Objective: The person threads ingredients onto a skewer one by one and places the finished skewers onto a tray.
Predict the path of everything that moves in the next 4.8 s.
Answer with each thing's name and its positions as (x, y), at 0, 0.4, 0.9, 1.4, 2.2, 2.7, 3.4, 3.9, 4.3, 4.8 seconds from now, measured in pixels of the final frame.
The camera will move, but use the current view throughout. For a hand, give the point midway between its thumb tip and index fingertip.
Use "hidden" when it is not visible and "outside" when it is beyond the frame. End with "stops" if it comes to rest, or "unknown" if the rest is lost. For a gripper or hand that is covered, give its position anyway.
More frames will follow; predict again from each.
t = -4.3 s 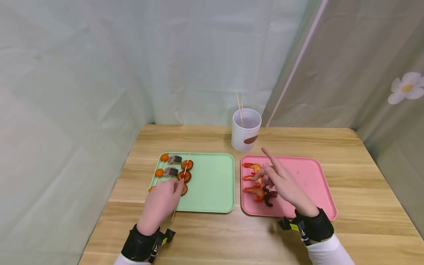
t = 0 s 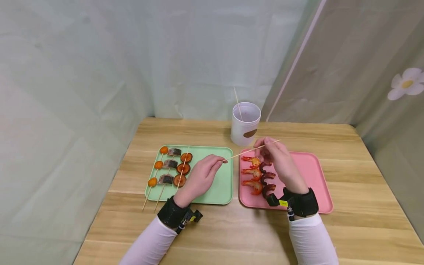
wooden skewer: (250, 150) (249, 150) (238, 143) (235, 141) (235, 142) (236, 145) (244, 153) (243, 152) (241, 152) (244, 154)
dark red octopus tentacle: (268, 190) (268, 190) (268, 190) (266, 190) (272, 172) (269, 138) (272, 140) (270, 140) (269, 141) (272, 137)
left hand: (218, 163) (215, 163) (206, 159) (203, 158) (201, 157) (203, 159) (209, 165) (208, 163) (206, 164) (210, 168)
right hand: (253, 145) (251, 144) (259, 174) (262, 190) (267, 173) (268, 143) (268, 144) (266, 148) stops

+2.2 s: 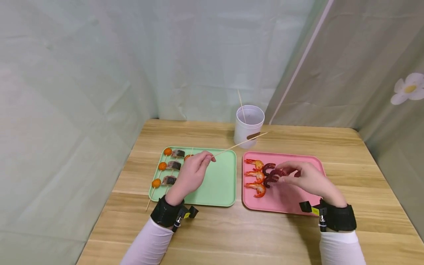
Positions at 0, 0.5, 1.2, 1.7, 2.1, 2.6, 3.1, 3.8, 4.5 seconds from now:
wooden skewer: (239, 144) (240, 146) (248, 155) (247, 154) (245, 154) (248, 156) (249, 157) (252, 152) (247, 148)
dark red octopus tentacle: (276, 174) (274, 140) (277, 142) (274, 142) (273, 143) (277, 139) (251, 151) (230, 159) (226, 154)
left hand: (206, 159) (207, 160) (213, 166) (212, 165) (210, 165) (214, 169) (216, 171) (219, 170) (214, 166)
right hand: (271, 176) (272, 145) (272, 146) (270, 150) (269, 153) (269, 151) (246, 163) (226, 173) (242, 164)

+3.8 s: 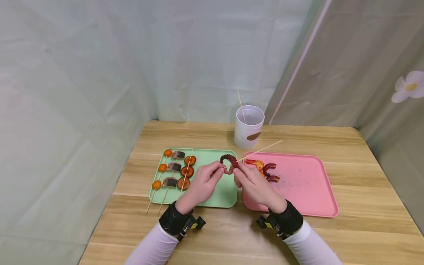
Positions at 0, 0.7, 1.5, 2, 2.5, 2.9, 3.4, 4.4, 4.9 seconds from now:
wooden skewer: (252, 153) (247, 148) (248, 149) (249, 149) (249, 150) (250, 150) (258, 160) stops
dark red octopus tentacle: (230, 160) (226, 155) (226, 156) (226, 156) (227, 156) (227, 156) (234, 163) (236, 168) (232, 161)
dark red octopus tentacle: (272, 179) (271, 180) (270, 181) (273, 183) (278, 180) (276, 165) (293, 146) (285, 149) (271, 151)
right hand: (226, 174) (243, 165) (266, 180) (269, 185) (276, 184) (271, 170) (290, 151) (282, 156) (265, 162)

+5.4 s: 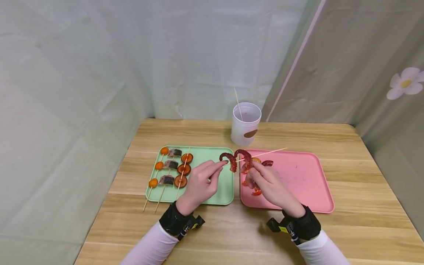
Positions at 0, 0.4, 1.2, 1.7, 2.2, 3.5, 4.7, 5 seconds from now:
wooden skewer: (256, 156) (256, 155) (251, 149) (251, 149) (251, 149) (252, 149) (253, 156) (253, 156)
dark red octopus tentacle: (267, 163) (267, 163) (265, 164) (266, 164) (269, 166) (287, 142) (279, 144) (275, 146)
right hand: (240, 173) (239, 174) (262, 155) (260, 164) (266, 166) (278, 149) (277, 153) (273, 154)

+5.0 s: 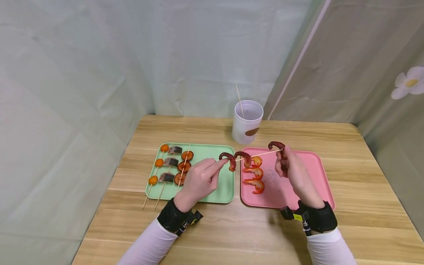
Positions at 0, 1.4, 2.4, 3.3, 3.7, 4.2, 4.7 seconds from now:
wooden skewer: (255, 155) (258, 159) (197, 158) (202, 177) stops
dark red octopus tentacle: (230, 158) (230, 160) (190, 164) (200, 183) stops
dark red octopus tentacle: (244, 157) (246, 159) (200, 157) (203, 171) stops
dark red octopus tentacle: (278, 146) (262, 153) (209, 149) (207, 160) (203, 159) stops
left hand: (217, 164) (217, 166) (182, 171) (186, 193) (187, 193) stops
right hand: (275, 153) (261, 168) (256, 165) (249, 168) stops

